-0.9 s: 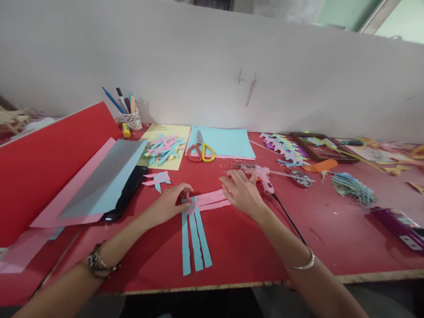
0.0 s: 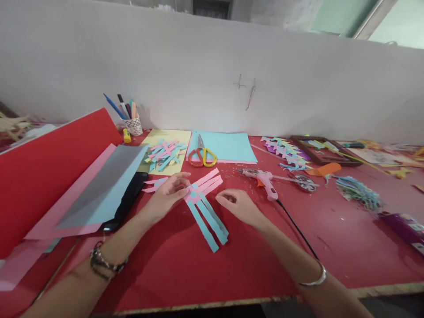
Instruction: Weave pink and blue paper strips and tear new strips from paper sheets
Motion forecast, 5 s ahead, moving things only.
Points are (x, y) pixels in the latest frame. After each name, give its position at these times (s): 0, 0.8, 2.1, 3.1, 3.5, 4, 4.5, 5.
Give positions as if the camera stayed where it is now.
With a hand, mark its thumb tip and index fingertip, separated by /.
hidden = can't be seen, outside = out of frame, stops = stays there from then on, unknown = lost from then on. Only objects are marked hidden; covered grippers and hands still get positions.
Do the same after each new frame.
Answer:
woven pink and blue paper strips: (204, 201) (213, 206) (216, 221) stops
blue and pink paper sheets: (99, 188) (99, 188) (99, 188) (80, 180) (80, 180) (97, 182) stops
left hand: (190, 190)/(189, 178) (207, 208)/(210, 204) (173, 198)/(175, 194) (108, 206)/(101, 190) (104, 203)/(99, 188) (206, 215)/(193, 203) (208, 223)/(198, 211) (203, 215)/(200, 204)
right hand: (215, 197)/(216, 205) (206, 208)/(203, 209) (226, 192)/(231, 201) (226, 195)/(228, 202) (227, 194)/(228, 201) (228, 193)/(229, 199) (227, 194)/(229, 201) (226, 195)/(228, 203)

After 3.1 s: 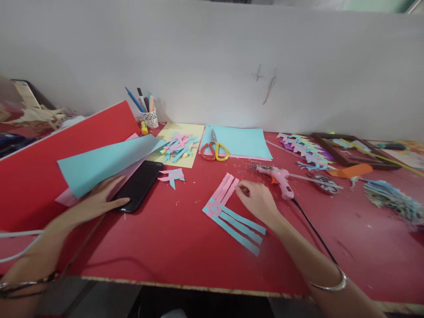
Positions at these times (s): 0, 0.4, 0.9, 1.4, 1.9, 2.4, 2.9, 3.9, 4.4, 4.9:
blue and pink paper sheets: (106, 164) (106, 164) (121, 166) (121, 166) (121, 166) (121, 166) (121, 166) (119, 164) (120, 155) (123, 150)
left hand: (129, 190)/(122, 175) (126, 186)/(121, 173) (217, 206)/(205, 194) (219, 214)/(209, 202) (215, 206)/(212, 196) (144, 202)/(144, 196) (156, 204)/(155, 192) (95, 185)/(104, 191) (120, 176)/(124, 170) (146, 159)/(151, 158)

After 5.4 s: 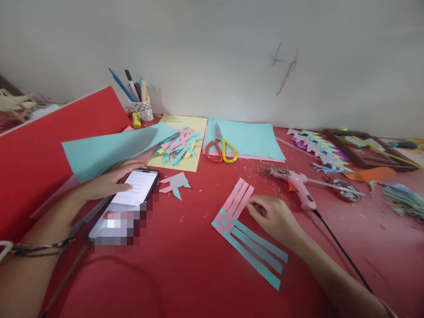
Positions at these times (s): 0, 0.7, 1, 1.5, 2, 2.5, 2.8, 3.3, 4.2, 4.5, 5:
blue and pink paper sheets: (109, 152) (110, 152) (110, 153) (110, 152) (110, 155) (111, 161) (117, 170) stops
left hand: (134, 182)/(144, 167) (134, 181)/(143, 167) (136, 187)/(144, 166) (138, 191)/(146, 165) (140, 196)/(149, 167) (154, 179)/(160, 167) (212, 207)/(212, 191) (230, 231)/(220, 203) (224, 230)/(220, 213) (224, 228)/(223, 212) (225, 227)/(224, 208)
right hand: (251, 206)/(257, 216) (251, 205)/(258, 217) (251, 205)/(257, 216) (251, 205)/(259, 216) (252, 205)/(259, 216) (254, 205)/(260, 214) (254, 205)/(259, 214) (253, 202)/(249, 203) (251, 203)/(245, 200) (252, 203)/(244, 186) (252, 200)/(249, 180)

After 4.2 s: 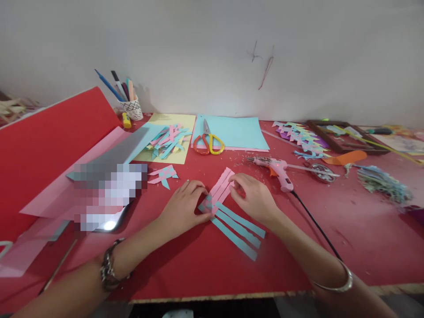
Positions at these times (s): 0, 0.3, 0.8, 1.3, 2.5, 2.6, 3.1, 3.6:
woven pink and blue paper strips: (225, 214) (225, 215) (225, 214) (225, 215) (207, 202) (206, 202) (192, 190) (195, 190)
left hand: (210, 213)/(207, 199) (210, 212)/(209, 198) (211, 211)/(210, 194) (215, 211)/(211, 195) (203, 189)/(202, 191) (203, 188)/(200, 191) (195, 177)/(186, 185) (197, 181)/(189, 187)
right hand: (234, 187)/(229, 185) (234, 187)/(227, 173) (236, 186)/(233, 168) (240, 178)/(236, 170) (238, 179)/(239, 169) (238, 179)/(239, 168) (241, 175)/(240, 172) (229, 187)/(230, 185)

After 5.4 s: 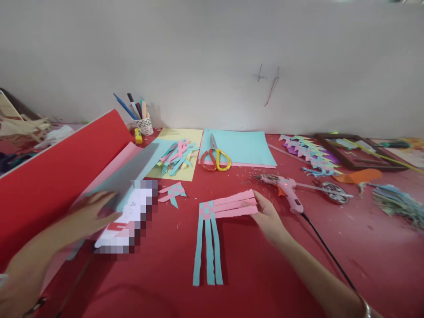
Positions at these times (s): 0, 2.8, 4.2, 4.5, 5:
woven pink and blue paper strips: (213, 221) (213, 221) (222, 241) (220, 237) (223, 232)
blue and pink paper sheets: (123, 177) (179, 143) stops
left hand: (114, 205)/(116, 194) (140, 151)/(150, 147) (219, 226)/(215, 230) (219, 224)/(211, 229) (220, 217)/(211, 229)
right hand: (239, 207)/(242, 202) (240, 206)/(245, 199) (219, 216)/(224, 223) (229, 205)/(235, 214) (232, 204)/(237, 211)

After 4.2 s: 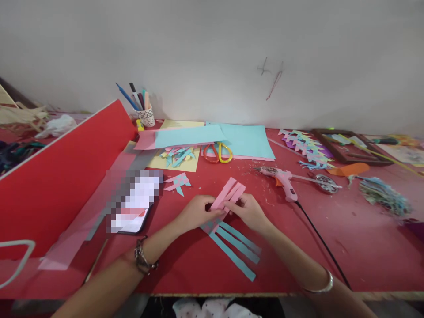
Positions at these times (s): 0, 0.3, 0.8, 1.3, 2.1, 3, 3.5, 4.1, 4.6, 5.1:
woven pink and blue paper strips: (225, 224) (223, 221) (226, 217) (226, 219) (228, 215) (224, 208) (220, 203) (226, 209) stops
left hand: (223, 212)/(218, 215) (223, 210)/(215, 215) (224, 204)/(215, 215) (227, 210)/(216, 217) (225, 205)/(216, 213) (221, 200)/(214, 211) (222, 201)/(220, 208) (224, 205)/(222, 212) (226, 205)/(219, 213) (225, 201)/(215, 210)
right hand: (223, 203)/(227, 209) (232, 193)/(237, 202) (235, 192)/(239, 199) (235, 196)/(241, 207) (250, 183)/(253, 189) (243, 187)/(244, 194) (250, 184)/(248, 186) (231, 197)/(233, 208) (232, 194)/(238, 209) (238, 191)/(239, 200)

